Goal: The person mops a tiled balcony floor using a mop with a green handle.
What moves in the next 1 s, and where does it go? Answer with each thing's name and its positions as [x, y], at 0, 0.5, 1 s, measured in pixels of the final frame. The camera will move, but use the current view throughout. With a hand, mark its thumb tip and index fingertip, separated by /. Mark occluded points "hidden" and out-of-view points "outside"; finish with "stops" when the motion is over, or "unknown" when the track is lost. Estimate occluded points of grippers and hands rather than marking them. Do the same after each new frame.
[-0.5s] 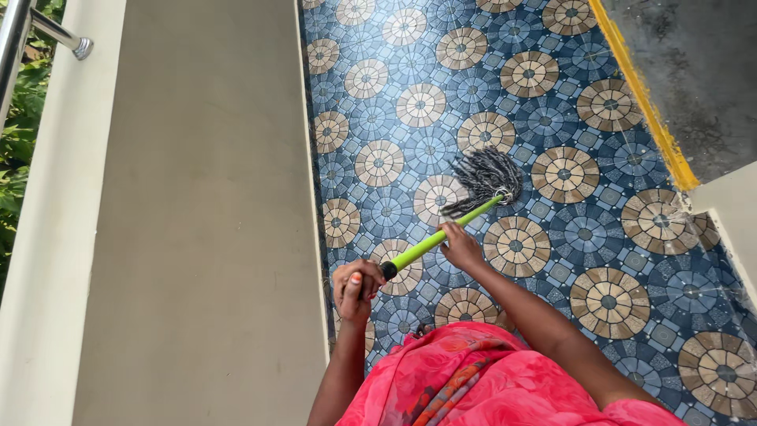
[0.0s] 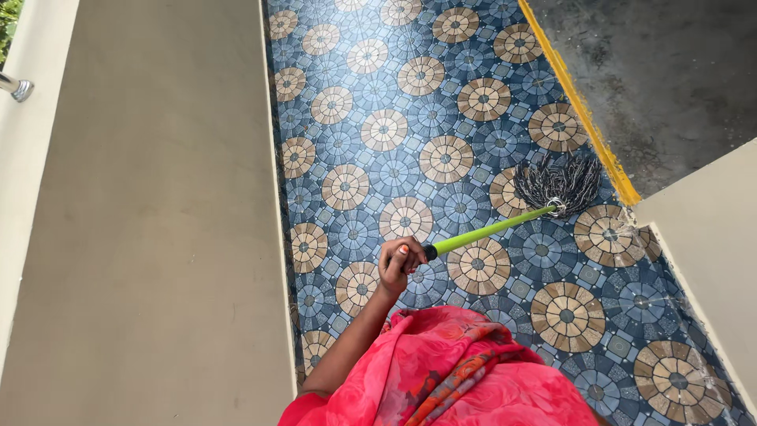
string mop with green handle: [503, 225] [521, 197] [535, 139]
left hand: [402, 246]/[421, 260] [413, 215]/[432, 230] [459, 124]/[471, 151]
right hand: [495, 294]/[496, 277] [597, 297]/[585, 267] [750, 280]/outside

